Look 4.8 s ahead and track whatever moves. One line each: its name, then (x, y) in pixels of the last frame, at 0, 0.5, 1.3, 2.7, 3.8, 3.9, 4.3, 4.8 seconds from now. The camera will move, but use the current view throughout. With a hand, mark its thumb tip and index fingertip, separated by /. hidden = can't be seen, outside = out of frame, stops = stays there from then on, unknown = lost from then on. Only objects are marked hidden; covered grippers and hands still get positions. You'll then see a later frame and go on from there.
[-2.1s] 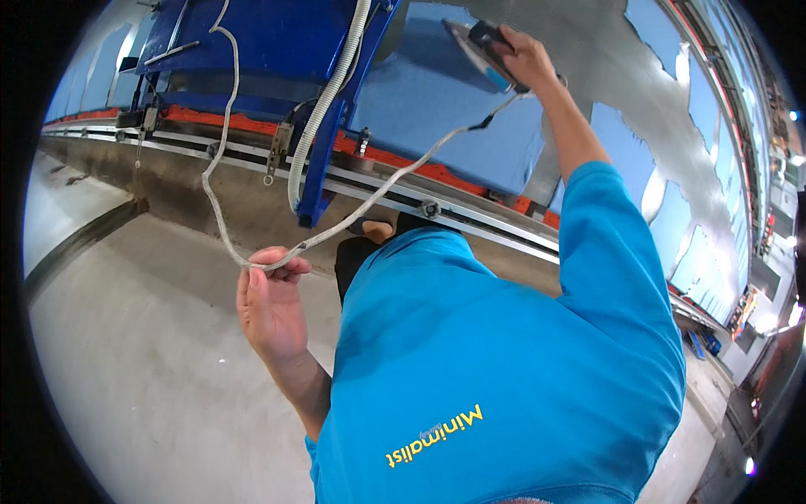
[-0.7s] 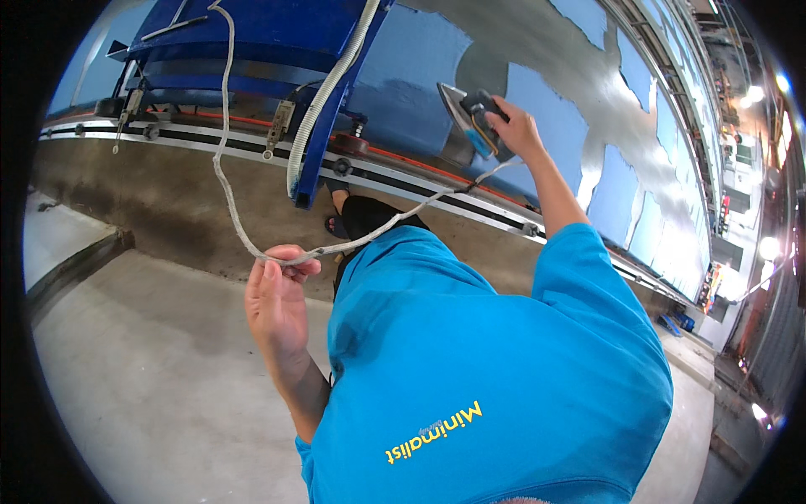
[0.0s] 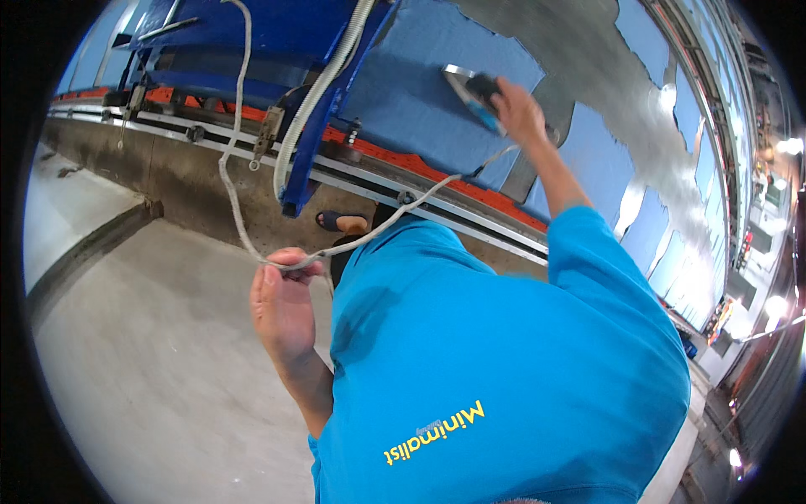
electric clothes iron: (477, 97) (482, 68) (426, 92) (305, 24) (209, 31) (187, 65) (195, 6) (150, 61)
white braided power cord: (283, 267) (307, 224) (207, 206) (114, 122) (66, 168) (64, 165) (59, 152) hidden
left hand: (262, 272)/(290, 255) (288, 232)/(314, 211) (191, 209)/(217, 195) (104, 125)/(121, 112) (62, 173)/(69, 162) (59, 169)/(66, 158) (56, 155)/(64, 145) unknown
right hand: (496, 98)/(498, 81) (497, 64)/(500, 49) (445, 80)/(450, 65) (318, 23)/(322, 8) (214, 22)/(219, 9) (195, 62)/(195, 47) outside (155, 61)/(155, 47)

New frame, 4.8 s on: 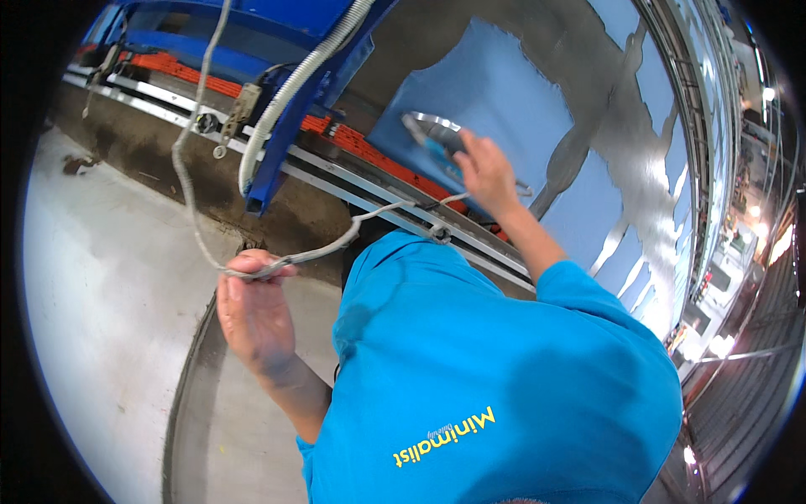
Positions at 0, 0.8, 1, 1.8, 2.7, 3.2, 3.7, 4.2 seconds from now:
electric clothes iron: (440, 144) outside outside outside outside outside outside outside
white braided power cord: (249, 276) (117, 252) (88, 234) (57, 192) hidden hidden hidden hidden
left hand: (226, 290)/(250, 261) (107, 265)/(121, 234) (78, 249)/(91, 216) (52, 199)/(67, 178) unknown
right hand: (460, 158)/(463, 134) outside outside outside outside outside outside outside

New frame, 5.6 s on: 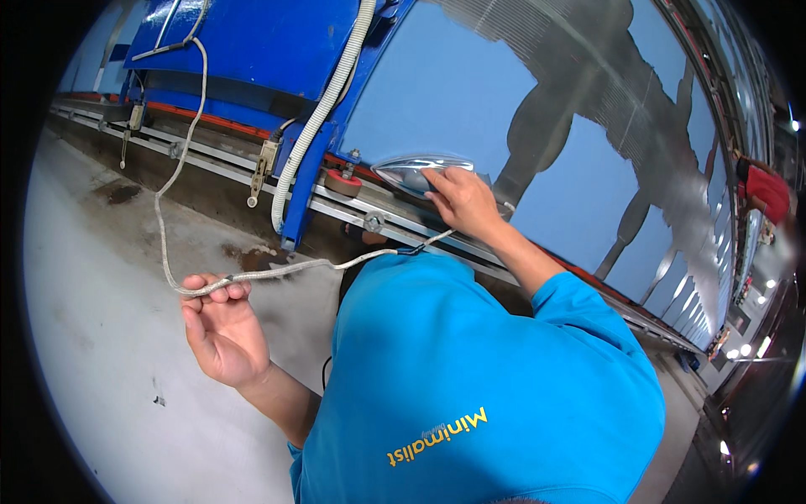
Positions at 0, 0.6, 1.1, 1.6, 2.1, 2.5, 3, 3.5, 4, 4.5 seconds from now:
electric clothes iron: (422, 175) (454, 80) (404, 145) (398, 36) (423, 61) (375, 107) (399, 54) (328, 60) (339, 12) (312, 45)
white braided power cord: (201, 291) (226, 279) (181, 259) (178, 239) (208, 194) (201, 180) (203, 190) (162, 184) (143, 166) (149, 130)
left hand: (180, 315)/(191, 281) (212, 288)/(229, 265) (171, 265)/(186, 247) (168, 248)/(186, 227) (198, 202)/(219, 181) (188, 188)/(204, 168) (191, 199)/(205, 181) (153, 191)/(166, 176) (133, 174)/(147, 158) (141, 136)/(153, 123)
right hand: (434, 185)/(430, 163) (464, 71)/(473, 56) (417, 138)/(423, 115) (405, 25)/(414, 8) (437, 56)/(444, 43) (398, 102)/(398, 83) (407, 47)/(414, 34) (337, 50)/(343, 34) (341, 1)/outside (324, 38)/(329, 24)

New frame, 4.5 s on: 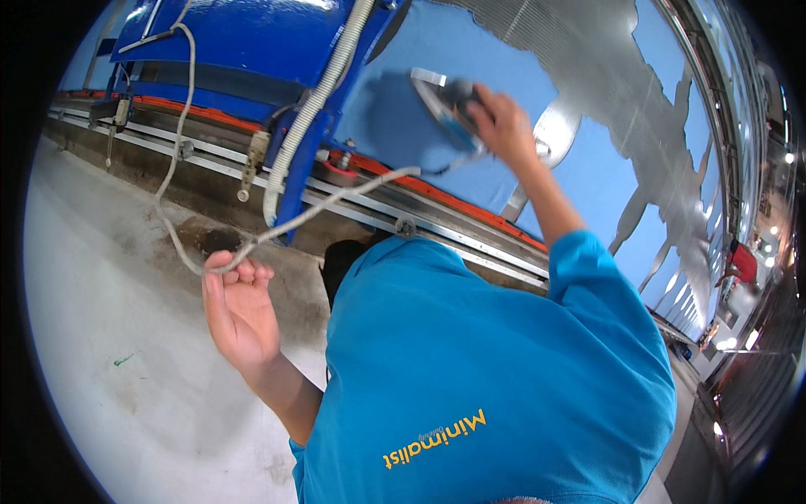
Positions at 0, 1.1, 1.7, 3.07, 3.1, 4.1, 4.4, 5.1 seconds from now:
electric clothes iron: (450, 110) (342, 64) (289, 59) (253, 21) (255, 16) (257, 38) outside (258, 59)
white braided power cord: (220, 270) (130, 248) (97, 240) (93, 153) (93, 158) (103, 177) (119, 185) (129, 196)
left hand: (206, 281)/(224, 254) (120, 256)/(126, 235) (92, 247)/(100, 230) (85, 157)/(95, 143) (86, 160)/(95, 147) (95, 184)/(106, 169) (112, 189)/(123, 175) (126, 204)/(127, 181)
right hand: (472, 108)/(477, 86) (353, 48)/(362, 28) (296, 50)/(305, 31) (261, 14)/outside (260, 7)/outside (263, 26)/(270, 12) outside (262, 49)/(266, 33)

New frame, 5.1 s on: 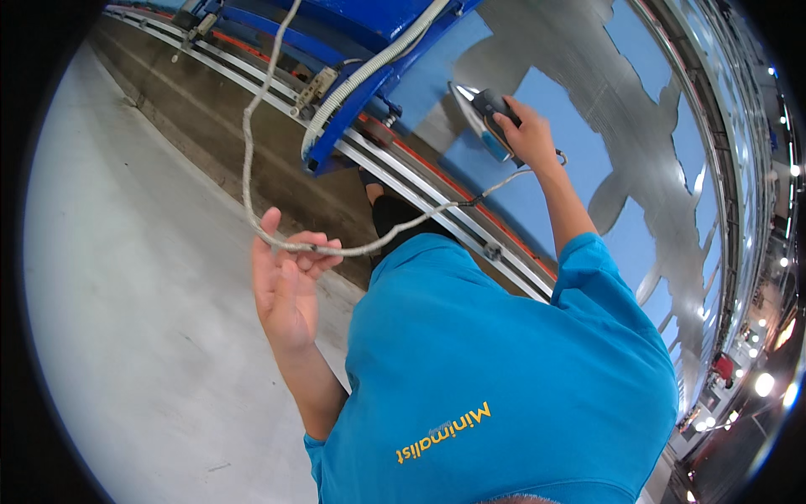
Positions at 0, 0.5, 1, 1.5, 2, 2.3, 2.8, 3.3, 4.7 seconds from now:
electric clothes iron: (485, 122) (478, 44) (423, 131) (506, 86) (424, 126) (420, 78) (417, 35) (358, 76) (316, 14)
white braided power cord: (286, 246) (287, 197) (277, 200) (344, 198) (274, 171) (268, 157) (265, 127) (240, 99) (194, 67)
left hand: (282, 263)/(279, 211) (276, 202)/(292, 185) (264, 207)/(274, 189) (337, 199)/(348, 191) (267, 172)/(278, 164) (260, 158)/(270, 150) (261, 127)/(271, 122) (230, 101)/(240, 94) (190, 68)/(199, 64)
right hand: (499, 117)/(505, 98) (481, 29)/(490, 16) (435, 137)/(434, 121) (513, 74)/(522, 69) (431, 118)/(436, 107) (425, 73)/(432, 63) (421, 23)/(430, 17) (368, 74)/(370, 63) (320, 6)/outside

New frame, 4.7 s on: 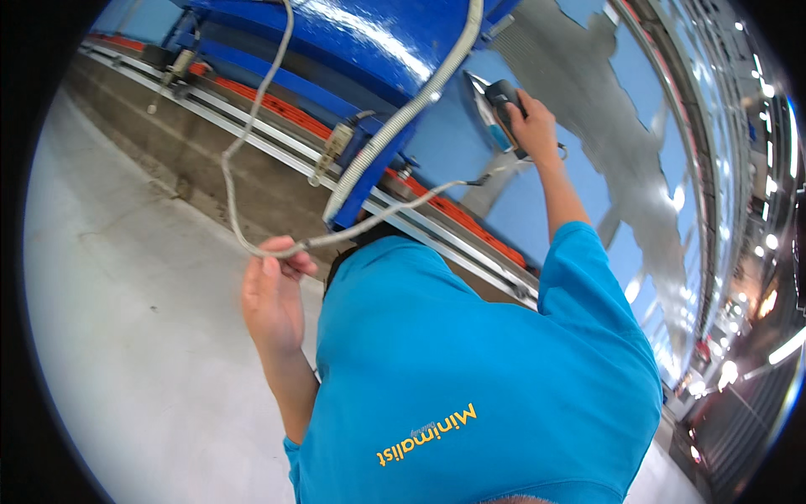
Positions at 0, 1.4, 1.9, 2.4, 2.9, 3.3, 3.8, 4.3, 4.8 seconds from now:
electric clothes iron: (495, 113) (461, 157) (425, 99) (427, 37) (369, 97) (420, 34) (366, 107) (353, 26) (322, 68)
white braided power cord: (273, 255) (276, 224) (175, 172) (190, 142) (183, 111) (210, 140) (170, 136) (157, 117) (168, 92)
left hand: (262, 261)/(285, 239) (265, 226)/(286, 212) (164, 174)/(184, 161) (175, 149)/(199, 132) (169, 115)/(191, 99) (196, 145)/(217, 129) (159, 140)/(173, 127) (149, 121)/(162, 111) (161, 97)/(171, 85)
right hand: (510, 105)/(517, 91) (478, 163)/(484, 147) (439, 95)/(450, 79) (438, 25)/(446, 16) (389, 93)/(392, 77) (430, 22)/(440, 14) (376, 97)/(381, 84) (356, 13)/(367, 6) (332, 74)/(335, 60)

